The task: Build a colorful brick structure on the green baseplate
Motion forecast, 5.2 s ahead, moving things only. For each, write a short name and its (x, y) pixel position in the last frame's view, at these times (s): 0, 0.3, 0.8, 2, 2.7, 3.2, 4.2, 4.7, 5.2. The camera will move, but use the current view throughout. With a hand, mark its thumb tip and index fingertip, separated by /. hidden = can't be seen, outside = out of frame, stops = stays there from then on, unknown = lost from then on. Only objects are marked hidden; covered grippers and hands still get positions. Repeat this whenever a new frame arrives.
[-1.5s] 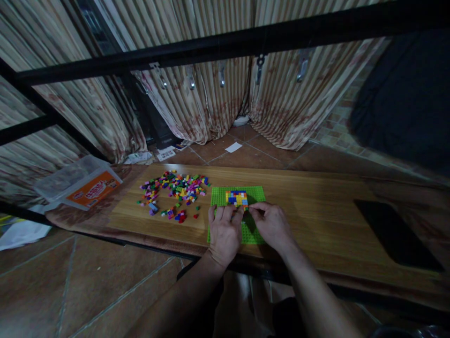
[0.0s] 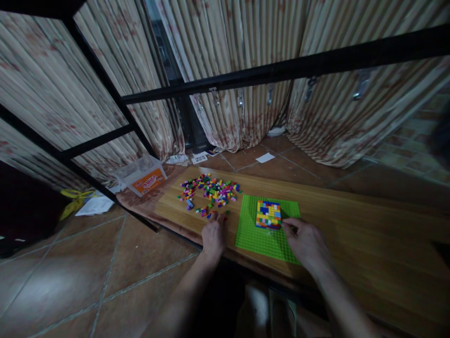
small red brick: (233, 219) (244, 219) (268, 221) (270, 220) hidden hidden hidden hidden hidden
dark green brick: (227, 212) (227, 212) (227, 212) (227, 212) hidden hidden (267, 221) (269, 221) hidden
left hand: (226, 221)/(226, 219) (235, 222)/(238, 221) (267, 221)/(270, 220) (269, 221)/(274, 221) (244, 216)/(244, 210) (221, 215)/(223, 211) (264, 221)/(270, 222) (268, 218)/(273, 220) unknown

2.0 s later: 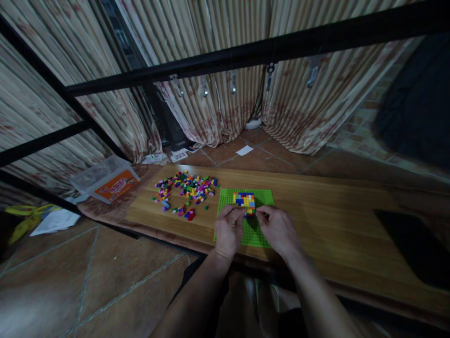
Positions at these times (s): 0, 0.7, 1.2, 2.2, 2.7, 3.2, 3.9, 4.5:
dark green brick: (207, 207) hidden hidden (242, 213) (244, 212) hidden hidden hidden
left hand: (243, 213)/(249, 212) (219, 211)/(220, 205) (198, 214)/(200, 208) (238, 213)/(244, 214) (242, 210)/(248, 211) unknown

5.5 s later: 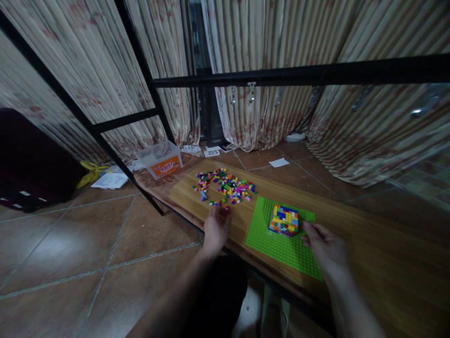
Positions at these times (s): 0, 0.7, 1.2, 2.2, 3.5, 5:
red rectangular brick: (224, 212) (224, 212) (265, 217) (281, 223) stops
left hand: (231, 217)/(229, 212) (224, 216)/(226, 217) (270, 222)/(264, 218) (279, 222)/(284, 223) (278, 223)/(283, 222) (265, 220)/(265, 211)

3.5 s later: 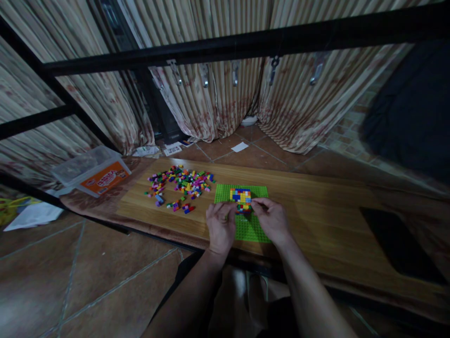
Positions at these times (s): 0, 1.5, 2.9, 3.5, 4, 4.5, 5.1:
left hand: (235, 209)/(239, 206) (222, 209)/(222, 200) (197, 211)/(198, 208) (227, 210)/(229, 208) (230, 207)/(235, 208) (230, 212)/(234, 214) (225, 187)/(227, 185)
right hand: (252, 202)/(248, 203) (252, 198)/(252, 199) (250, 195)/(259, 189) (252, 196)/(256, 191) (251, 196)/(255, 192) (248, 196)/(251, 192) (260, 186)/(256, 186)

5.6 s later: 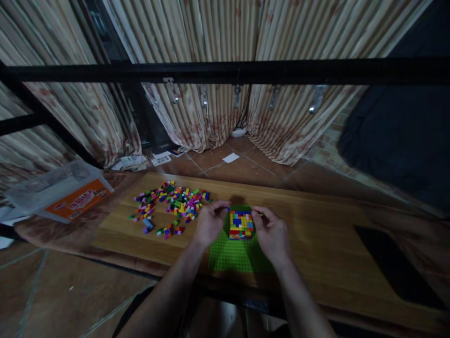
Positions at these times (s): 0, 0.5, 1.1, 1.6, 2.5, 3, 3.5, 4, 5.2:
small purple brick: (229, 204) (229, 208) (233, 211) (234, 214) (234, 214) (235, 217) (235, 219) (229, 216) (229, 216)
left hand: (227, 211)/(232, 205) (227, 211)/(234, 206) (230, 214)/(238, 211) (230, 216)/(242, 215) (231, 215)/(238, 213) (230, 216)/(238, 216) (230, 217)/(239, 218) (186, 197)/(191, 192) (218, 196)/(221, 188)
right hand: (255, 212)/(250, 210) (254, 211)/(250, 210) (253, 212)/(249, 210) (251, 212)/(248, 211) (248, 215)/(246, 213) (248, 216)/(245, 214) (247, 215)/(245, 214) (239, 236)/(242, 208) (255, 213)/(255, 203)

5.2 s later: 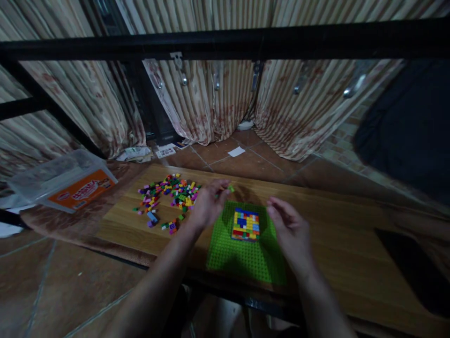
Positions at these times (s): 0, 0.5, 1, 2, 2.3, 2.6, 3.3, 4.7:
lime green brick: (231, 189) (254, 211) (247, 211) (246, 212) (245, 213) (245, 214) (245, 213) hidden
blue and red brick piece: (214, 191) (214, 191) (214, 191) (214, 191) (214, 191) (214, 191) (213, 191) (250, 210)
left hand: (227, 191)/(231, 182) (248, 208)/(254, 196) (236, 206)/(243, 200) (244, 209)/(247, 201) (244, 209)/(247, 203) (242, 209)/(247, 206) (205, 193)/(213, 185) (249, 216)/(254, 200)
right hand: (269, 210)/(268, 200) (258, 214)/(253, 206) (252, 213)/(248, 211) (251, 215)/(245, 214) (251, 215)/(244, 215) (250, 214)/(244, 214) (258, 214)/(254, 210) (249, 217)/(249, 210)

